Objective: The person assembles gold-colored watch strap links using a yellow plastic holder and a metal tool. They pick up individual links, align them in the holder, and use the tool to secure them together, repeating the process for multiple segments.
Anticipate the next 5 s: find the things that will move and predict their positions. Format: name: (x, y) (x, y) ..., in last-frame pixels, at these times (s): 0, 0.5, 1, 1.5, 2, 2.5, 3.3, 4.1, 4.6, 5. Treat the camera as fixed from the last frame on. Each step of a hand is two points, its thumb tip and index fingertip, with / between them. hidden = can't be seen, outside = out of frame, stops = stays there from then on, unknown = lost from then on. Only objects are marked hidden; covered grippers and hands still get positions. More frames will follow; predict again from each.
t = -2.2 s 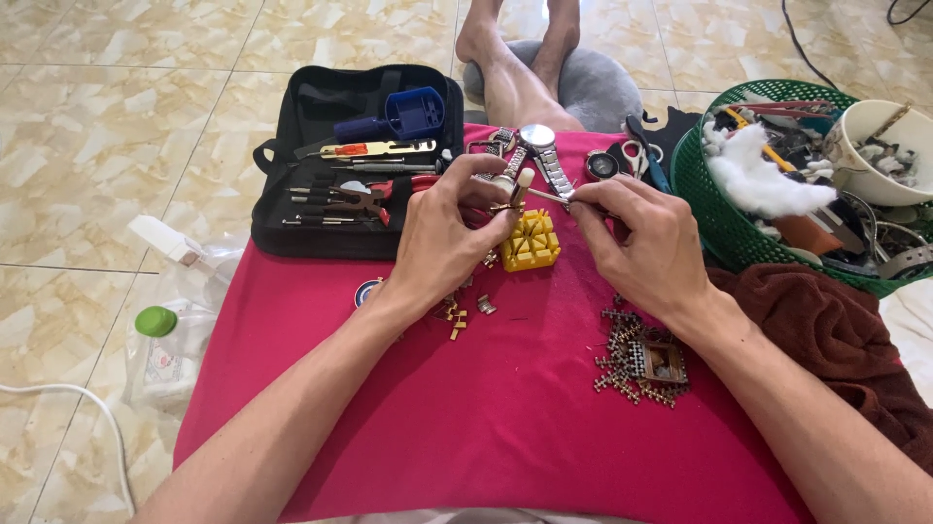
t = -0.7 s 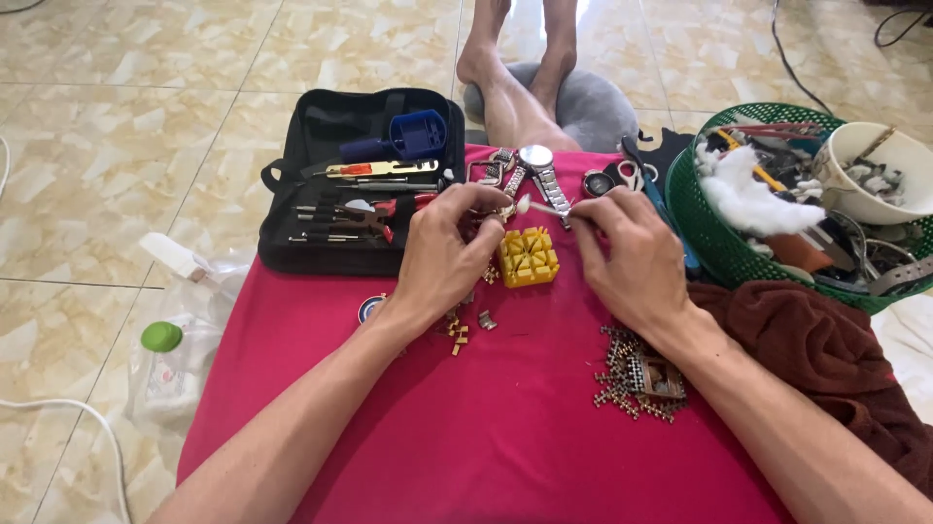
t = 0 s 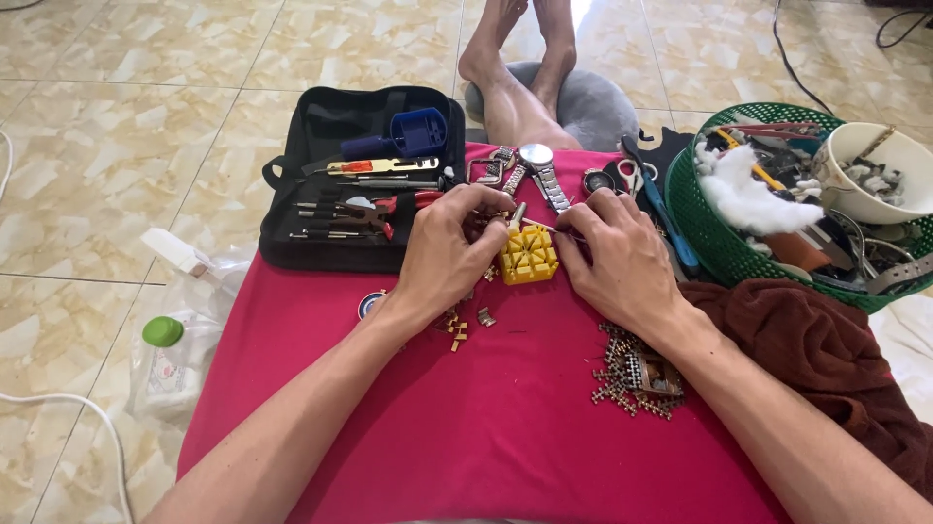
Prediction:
small watchmaker's hammer: (551, 229) (550, 229) (549, 228) (548, 227) (587, 246) stops
gold watch strap segment: (499, 220) (499, 221) (498, 219) (498, 218) (499, 199) (505, 209) (508, 202) (469, 221) stops
left hand: (501, 222)/(516, 206) (502, 222)/(515, 206) (502, 218)/(515, 204) (504, 217)/(517, 202) (499, 203)/(503, 172) (500, 202)/(506, 176) (506, 208)/(511, 199) (484, 225)/(486, 227) (479, 220)/(478, 226) (480, 225)/(476, 230)
right hand: (558, 234)/(557, 226) (561, 235)/(557, 228) (561, 236)/(557, 230) (560, 234)/(556, 228) (536, 202)/(528, 194) (522, 217)/(516, 208) (522, 215)/(514, 210) (484, 300)/(483, 287) (492, 276)/(488, 261) (492, 286)/(493, 268)

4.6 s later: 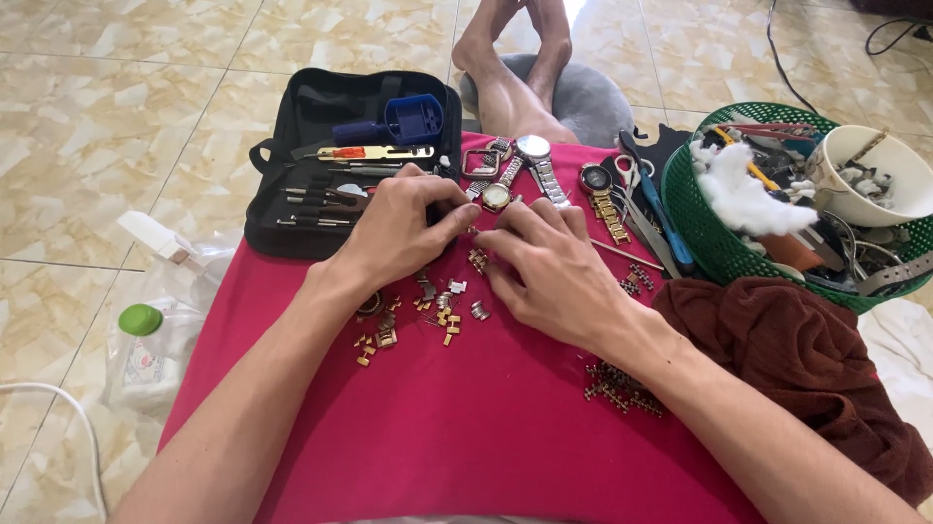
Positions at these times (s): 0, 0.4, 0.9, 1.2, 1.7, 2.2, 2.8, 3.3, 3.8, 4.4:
gold watch strap segment: (461, 208) (461, 212) (487, 208) (474, 210) (476, 211) (473, 202) (480, 198) (482, 201) (483, 205) (465, 199)
small gold strap link: (446, 319) (446, 319) (446, 319) (446, 319) (438, 314) (482, 229) (494, 207) (495, 205) (495, 207) hidden
left hand: (474, 210)/(473, 217) (475, 216)/(470, 221) (482, 226)/(510, 200) (480, 219)/(485, 202) (484, 214)/(486, 204) (484, 212)/(481, 192) (490, 209)/(498, 188) (498, 214)/(497, 192) (495, 215)/(498, 196) (478, 204)/(488, 187)
right hand: (486, 269)/(482, 252) (486, 278)/(487, 260) (499, 227)/(493, 209) (489, 233)/(490, 229) (437, 325)/(450, 305) (488, 236)/(484, 220) (497, 221)/(491, 203) (500, 211)/(493, 196) (502, 213)/(493, 198) (452, 295)/(457, 290)

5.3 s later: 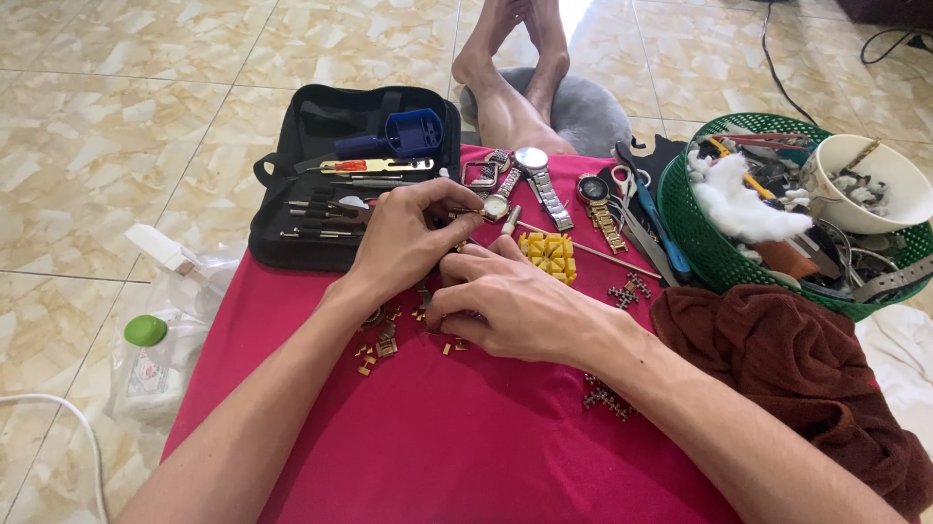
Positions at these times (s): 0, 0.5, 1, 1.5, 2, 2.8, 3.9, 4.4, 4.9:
yellow plastic strap holder: (547, 258) (547, 258) (533, 265) (526, 274) (513, 281) hidden (511, 281) (516, 271) (520, 271)
right hand: (444, 328)/(438, 326) (471, 293)/(461, 286) (523, 255)/(516, 246) (505, 270)/(500, 263) (508, 300)/(498, 297) (474, 312)/(474, 312) (511, 273)/(500, 265) (530, 247)/(523, 242) (544, 240)/(530, 238)

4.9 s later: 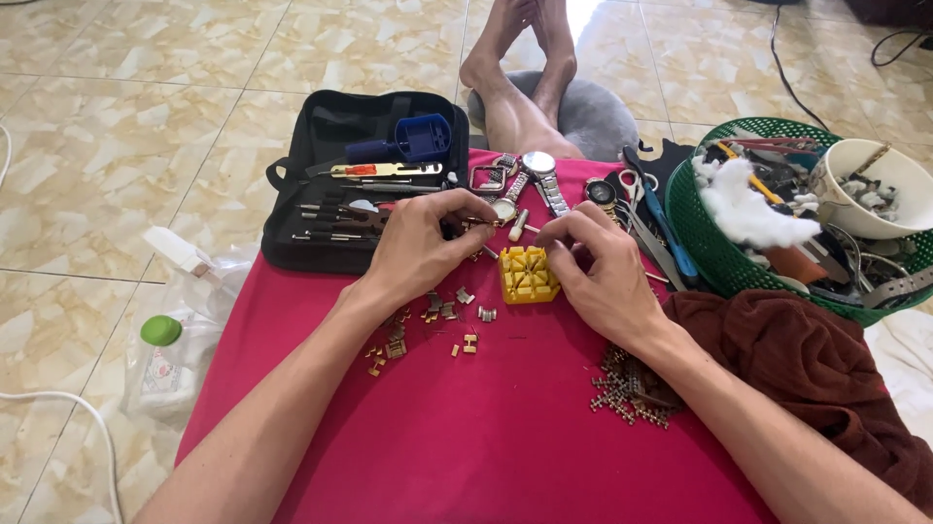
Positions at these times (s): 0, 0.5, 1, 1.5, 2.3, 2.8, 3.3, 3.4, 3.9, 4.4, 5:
small watchmaker's hammer: (583, 249) (583, 249) (583, 249) (583, 249) (583, 249) (583, 249) (583, 249) (583, 249) (583, 249) (555, 243) (579, 233)
gold watch strap segment: (477, 223) (478, 222) (479, 223) (478, 222) (504, 206) (506, 216) (506, 215) (506, 215) (506, 213) (517, 255) (522, 235)
left hand: (486, 231)/(497, 217) (486, 231)/(497, 217) (487, 231)/(498, 216) (487, 230)/(496, 214) (514, 215)/(521, 190) (515, 226)/(518, 193) (515, 226)/(516, 191) (515, 225)/(516, 191) (511, 222)/(513, 193) (519, 265)/(529, 234) (527, 243)/(535, 211)
right hand: (552, 244)/(537, 242) (556, 245)/(539, 240) (554, 245)/(539, 240) (554, 246)/(539, 241) (527, 205)/(525, 190) (519, 208)/(521, 193) (522, 208)/(520, 193) (520, 209)/(521, 194) (537, 215)/(529, 196) (568, 247)/(565, 234) (580, 232)/(578, 222)

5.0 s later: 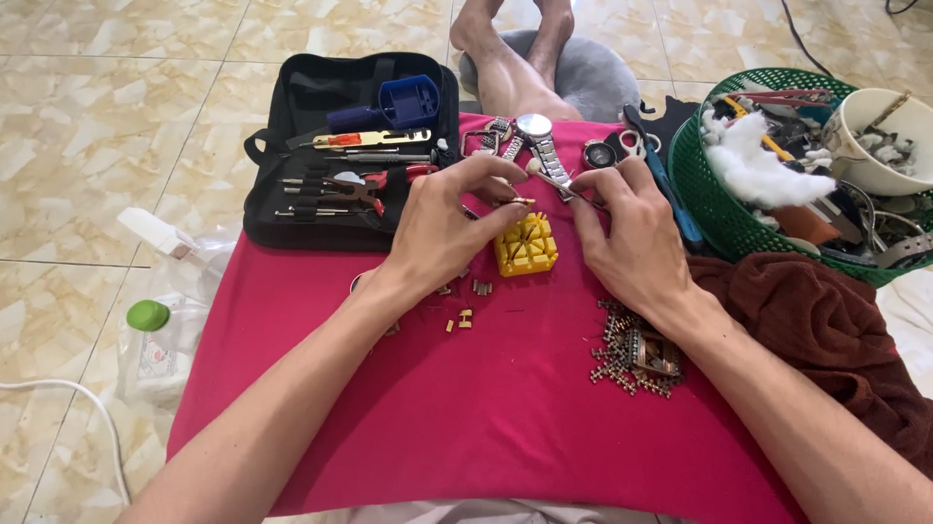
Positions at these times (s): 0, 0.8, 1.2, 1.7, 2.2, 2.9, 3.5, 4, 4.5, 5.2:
small watchmaker's hammer: (574, 194) (579, 206) (578, 204) (587, 200) (592, 195) (589, 195) (585, 203) (582, 200) (586, 196) (594, 210)
left hand: (522, 211)/(529, 176) (526, 219)/(527, 166) (527, 218)/(528, 188) (524, 216)/(532, 204) (526, 220)/(527, 203) (523, 219)/(526, 206) (524, 221)/(528, 205) (524, 220)/(528, 204) (526, 209)/(531, 195) (514, 185)/(531, 182)
right hand: (578, 198)/(575, 186) (592, 213)/(585, 204) (587, 211)/(580, 206) (595, 207)/(585, 204) (603, 200)/(594, 197) (597, 199)/(589, 196) (590, 208)/(580, 209) (590, 204)/(579, 206) (589, 202)/(587, 196) (539, 197)/(528, 178)

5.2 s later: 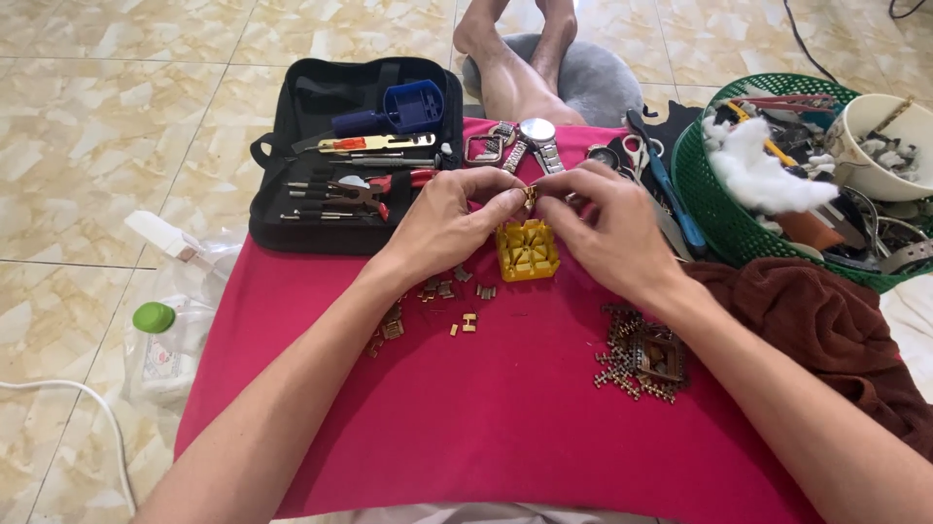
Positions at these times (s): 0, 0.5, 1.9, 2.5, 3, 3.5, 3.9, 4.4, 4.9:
gold watch strap segment: (528, 196) (528, 195) (486, 168) (481, 166) (483, 157) (482, 164) (494, 180) (503, 186) (498, 193)
left hand: (518, 189)/(535, 187) (520, 191)/(531, 183) (493, 174)/(497, 163) (487, 172)/(495, 159) (483, 160)/(491, 156) (493, 172)/(496, 157) (504, 190)/(511, 174) (510, 199)/(514, 182) (508, 206)/(511, 193)
right hand: (543, 201)/(532, 182) (537, 202)/(532, 189) (492, 271)/(492, 217) (466, 308)/(467, 299) (433, 298)/(428, 290) (519, 203)/(508, 186) (531, 190)/(529, 168) (525, 198)/(521, 178) (521, 205)/(515, 185)

